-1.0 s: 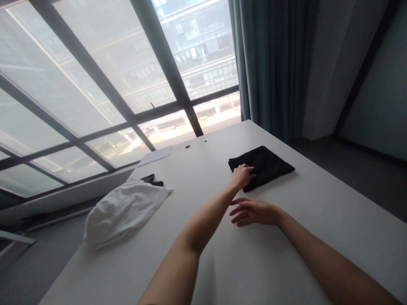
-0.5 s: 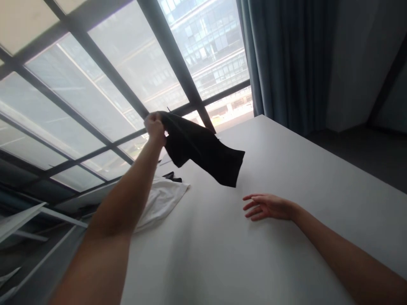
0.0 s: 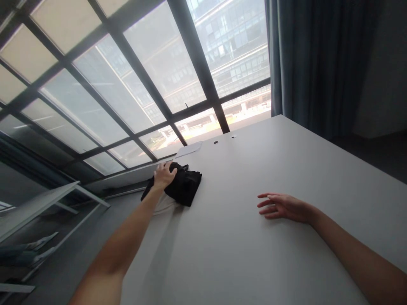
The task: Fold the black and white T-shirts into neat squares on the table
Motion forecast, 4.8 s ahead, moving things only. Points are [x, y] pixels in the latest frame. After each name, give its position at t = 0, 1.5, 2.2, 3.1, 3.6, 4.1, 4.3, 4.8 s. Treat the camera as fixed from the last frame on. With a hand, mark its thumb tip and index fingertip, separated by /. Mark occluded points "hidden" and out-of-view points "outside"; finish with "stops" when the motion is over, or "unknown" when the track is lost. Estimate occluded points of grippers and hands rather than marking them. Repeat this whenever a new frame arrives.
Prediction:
black T-shirt with pink lettering: [180, 184] [166, 184] [166, 184] [170, 184] [202, 202] [209, 196] [210, 197] [237, 177]
left hand: [176, 169]/[172, 163] [240, 209]/[240, 197] [190, 192]/[187, 184] [204, 189]/[206, 185] [242, 209]/[246, 206] [210, 193]/[201, 183] [207, 192]/[205, 186] [231, 182]/[231, 175]
right hand: [268, 198]/[260, 198] [283, 176]/[276, 174] [277, 185]/[271, 181] [276, 183]/[271, 180] [273, 186]/[269, 184] [243, 211]/[241, 198] [250, 204]/[247, 203] [279, 166]/[274, 163]

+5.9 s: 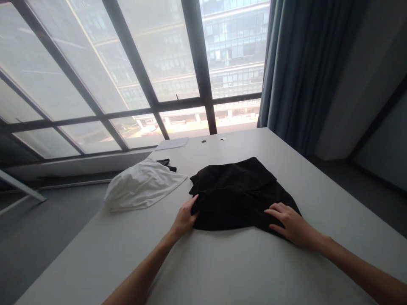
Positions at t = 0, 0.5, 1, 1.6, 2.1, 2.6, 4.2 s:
black T-shirt with pink lettering: [238, 195] [238, 207] [240, 209] [239, 211] [245, 210] [245, 210] [237, 196]
left hand: [197, 211]/[201, 197] [182, 249]/[194, 226] [197, 190]/[200, 185] [206, 187]/[204, 182] [226, 185]/[230, 182] [229, 178]/[230, 171] [198, 212]/[194, 202]
right hand: [270, 225]/[262, 213] [290, 224]/[284, 224] [263, 239]/[254, 222] [284, 214]/[269, 211] [266, 189]/[261, 181] [254, 228]/[251, 210] unknown

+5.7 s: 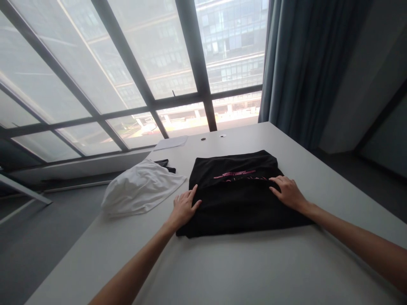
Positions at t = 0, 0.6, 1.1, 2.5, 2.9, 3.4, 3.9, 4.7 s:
black T-shirt with pink lettering: [238, 193] [241, 196] [248, 247] [247, 245] [245, 245] [237, 245] [234, 237] [242, 227]
left hand: [199, 200]/[197, 186] [189, 236]/[191, 236] outside [116, 281]/[107, 267] [193, 250]/[197, 232] [193, 249]/[198, 231] [190, 251]/[197, 232] [196, 164]/[197, 162]
right hand: [272, 186]/[270, 180] [306, 225]/[294, 226] outside unknown

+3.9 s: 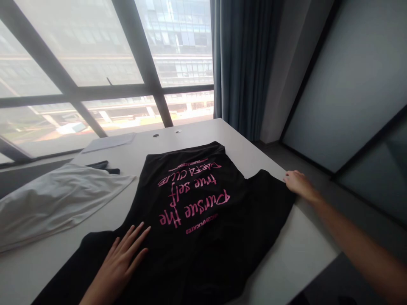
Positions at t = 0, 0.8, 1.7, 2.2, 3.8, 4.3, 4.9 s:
black T-shirt with pink lettering: [191, 220] [198, 210] [198, 203] [195, 197] [199, 204] [196, 201] [194, 197]
left hand: [143, 249]/[150, 228] [146, 162]/[148, 160] [146, 154]/[144, 153] [144, 149]/[141, 148] [151, 154]/[147, 155] [151, 155]/[147, 154] [145, 147]/[142, 145]

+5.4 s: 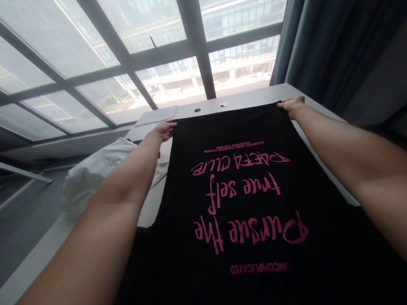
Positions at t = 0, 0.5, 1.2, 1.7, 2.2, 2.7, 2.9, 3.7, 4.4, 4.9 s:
black T-shirt with pink lettering: [245, 213] [247, 216] [245, 220] [245, 220] [245, 233] [246, 234] [249, 241] [245, 227] stops
right hand: [276, 104]/[280, 104] [269, 115]/[271, 113] [256, 132]/[258, 127] [287, 161]/[278, 149] outside outside outside [406, 270]/[395, 233] [315, 202]/[298, 195] [319, 126]/[304, 124]

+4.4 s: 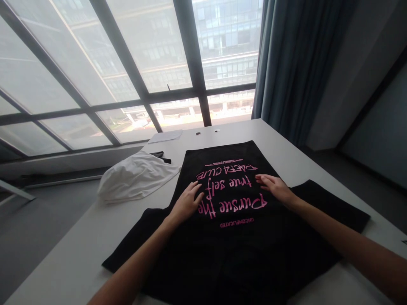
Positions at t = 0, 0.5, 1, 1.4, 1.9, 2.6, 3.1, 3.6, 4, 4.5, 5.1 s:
left hand: [203, 192]/[204, 185] [194, 163]/[197, 161] [194, 164]/[196, 163] [183, 157]/[186, 157] [180, 150]/[182, 149] [207, 154]/[212, 152] [206, 154]/[212, 152] [206, 153]/[213, 150] [206, 153]/[213, 150] [217, 152]/[224, 148] [192, 187]/[200, 183]
right hand: [262, 177]/[256, 177] [274, 145]/[267, 144] [265, 136]/[258, 136] [255, 143]/[247, 143] [255, 143]/[248, 142] [254, 138]/[247, 137] [239, 144]/[232, 147] [249, 143]/[243, 141] [263, 153]/[257, 150] [255, 171]/[244, 168] [284, 178]/[274, 175]

